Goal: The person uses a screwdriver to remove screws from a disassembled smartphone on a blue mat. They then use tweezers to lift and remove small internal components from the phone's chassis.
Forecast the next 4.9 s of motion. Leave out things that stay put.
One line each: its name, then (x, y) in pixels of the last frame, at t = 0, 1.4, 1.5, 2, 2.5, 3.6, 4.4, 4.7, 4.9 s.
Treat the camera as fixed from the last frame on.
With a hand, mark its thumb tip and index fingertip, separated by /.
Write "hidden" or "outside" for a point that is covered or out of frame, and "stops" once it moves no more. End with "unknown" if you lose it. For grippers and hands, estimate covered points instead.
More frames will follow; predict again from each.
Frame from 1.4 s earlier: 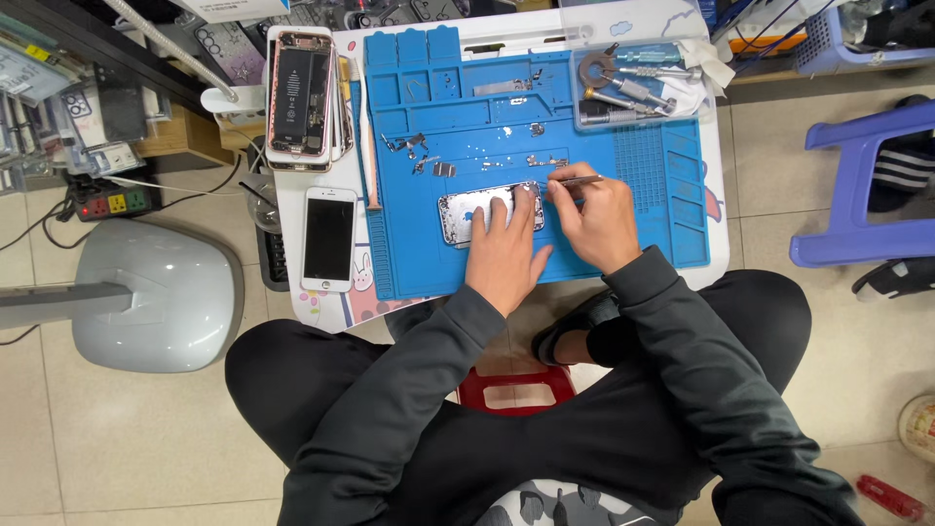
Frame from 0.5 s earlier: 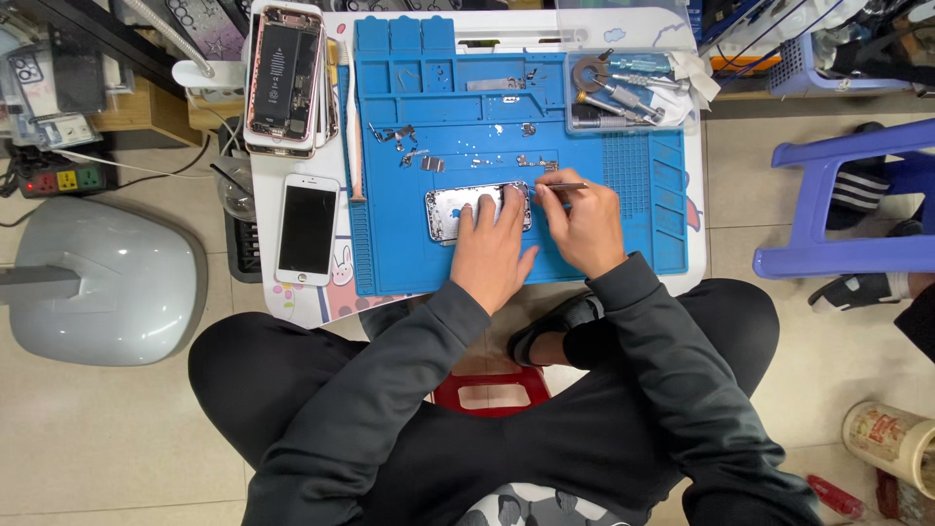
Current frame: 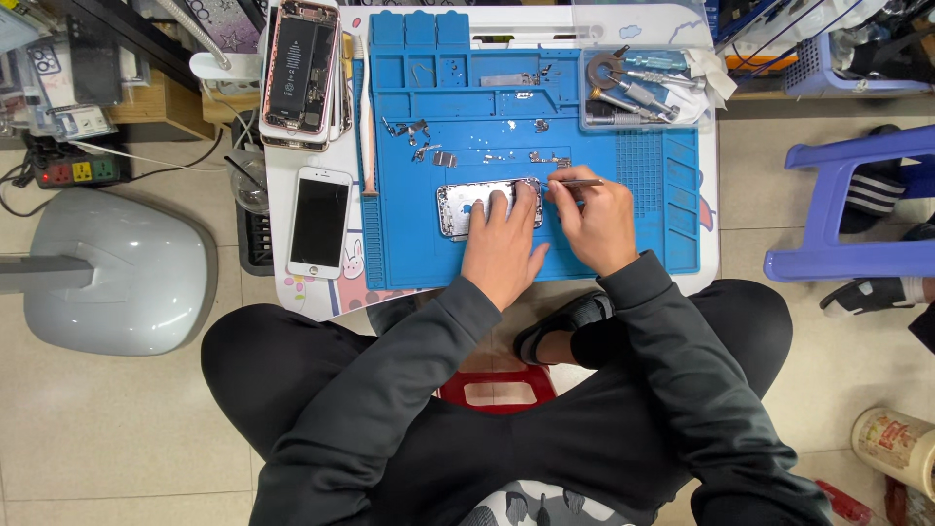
metal tweezers: (576, 183) (576, 188) (577, 187) (585, 186) (586, 184) (600, 187) (604, 189) (601, 178) (581, 194)
left hand: (546, 246)/(530, 193) (546, 244)/(531, 195) (549, 244)/(532, 193) (527, 212)/(524, 204) (529, 209)/(520, 211) (521, 214)/(515, 218) (522, 207)/(517, 207) (522, 205)/(519, 203) (513, 207)/(513, 202)
right hand: (556, 183)/(550, 182) (556, 191)/(554, 189) (553, 189)/(551, 189) (550, 193)/(542, 197) (559, 193)/(549, 200) (587, 190)/(575, 186) (575, 192)/(570, 180) (569, 179)/(562, 172) (554, 194)/(549, 186)

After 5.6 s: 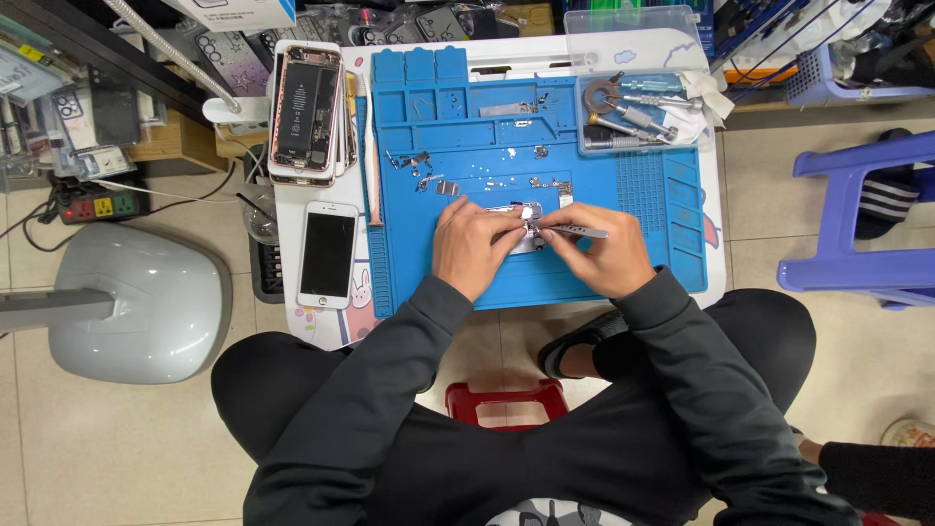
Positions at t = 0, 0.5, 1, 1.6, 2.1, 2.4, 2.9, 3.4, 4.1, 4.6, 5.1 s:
metal tweezers: (573, 229) (568, 224) (568, 223) (572, 218) (583, 203) (580, 204) (578, 203) (580, 204) (578, 203) (582, 204) (686, 208)
left hand: (522, 228)/(523, 222) (522, 228)/(522, 224) (523, 229)/(522, 223) (524, 228)/(524, 221) (555, 252)/(533, 222) (562, 263)/(535, 219) (554, 258)/(540, 218) (547, 254)/(540, 216) stops
right hand: (546, 226)/(540, 224) (548, 226)/(544, 222) (545, 225)/(540, 223) (543, 224)/(539, 224) (558, 205)/(556, 208) (557, 205)/(556, 205) (557, 205)/(555, 205) (558, 206)/(555, 205) (559, 207)/(556, 206) (561, 205)/(557, 204) (656, 203)/(677, 171)

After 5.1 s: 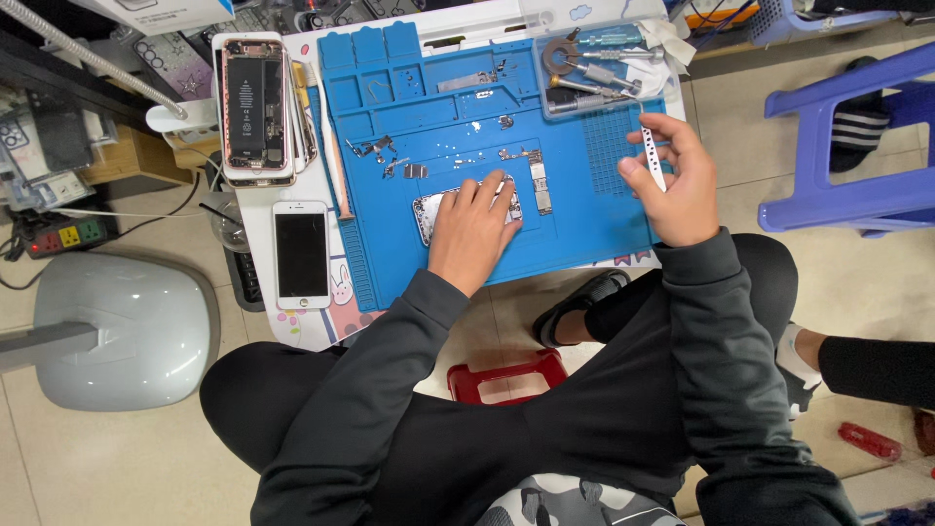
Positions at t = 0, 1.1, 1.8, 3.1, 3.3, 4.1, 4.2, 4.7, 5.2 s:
metal tweezers: (653, 161) (625, 169) stops
silver precision screwdriver: (602, 76) (612, 78) (621, 115) (538, 145) (537, 145) (521, 150) (525, 146) (510, 160) (515, 161)
right hand: (622, 160)/(641, 124) (616, 88)/(617, 77) (609, 119)/(618, 104) (519, 157)/(520, 155) (519, 158)/(520, 156) (506, 163)/(506, 152) (510, 161)/(510, 121) (511, 145)/(514, 150) (502, 144)/(516, 143)

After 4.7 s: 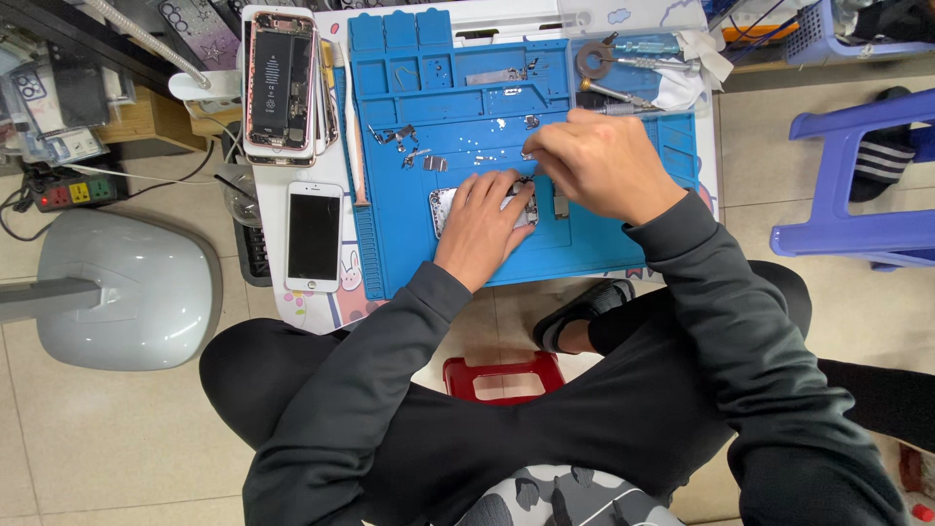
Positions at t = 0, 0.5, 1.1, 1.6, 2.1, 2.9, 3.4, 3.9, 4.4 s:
silver precision screwdriver: (538, 164) (537, 166) (533, 168) (532, 161) (537, 160) (537, 155) (576, 155) (659, 78) (639, 88)
right hand: (539, 148)/(542, 153) (532, 146)/(545, 147) (532, 151)/(539, 154) (535, 149)/(537, 143) (537, 144)/(540, 137) (529, 157)/(531, 152) (580, 130)/(572, 115) (673, 88)/(667, 67) (663, 95)/(653, 83)

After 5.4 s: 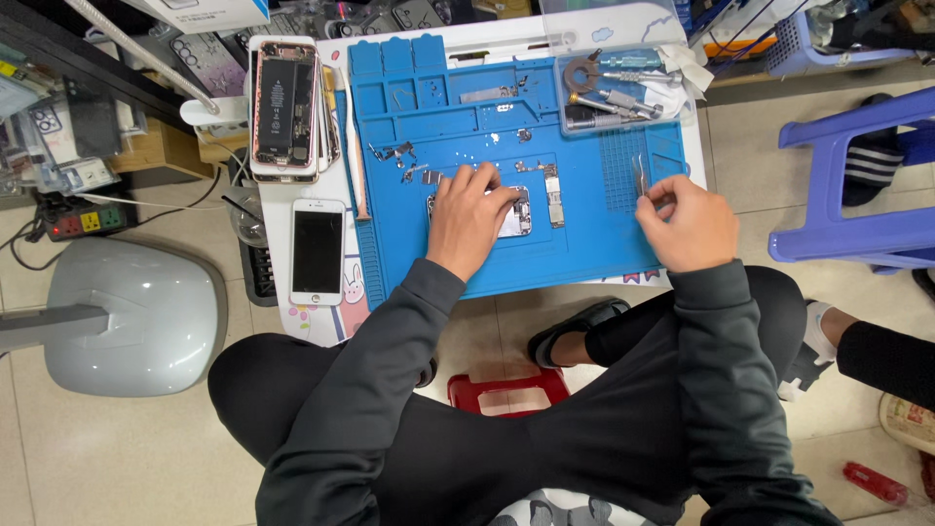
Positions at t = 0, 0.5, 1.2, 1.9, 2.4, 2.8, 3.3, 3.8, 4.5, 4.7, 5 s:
metal tweezers: (643, 184) (609, 200) (613, 182) (611, 181) (593, 205) (580, 210) (588, 208) (572, 212) stops
left hand: (509, 200)/(511, 202) (508, 201)/(511, 200) (510, 202)/(510, 203) (510, 213)/(516, 213) (521, 212)/(516, 203) stops
right hand: (641, 201)/(654, 200) (596, 199)/(595, 191) (596, 172)/(596, 174) (593, 173)/(593, 175) (558, 206)/(556, 210) (551, 212)/(546, 215) (555, 211)/(559, 203) (549, 210)/(548, 207) (547, 213)/(538, 211) stops

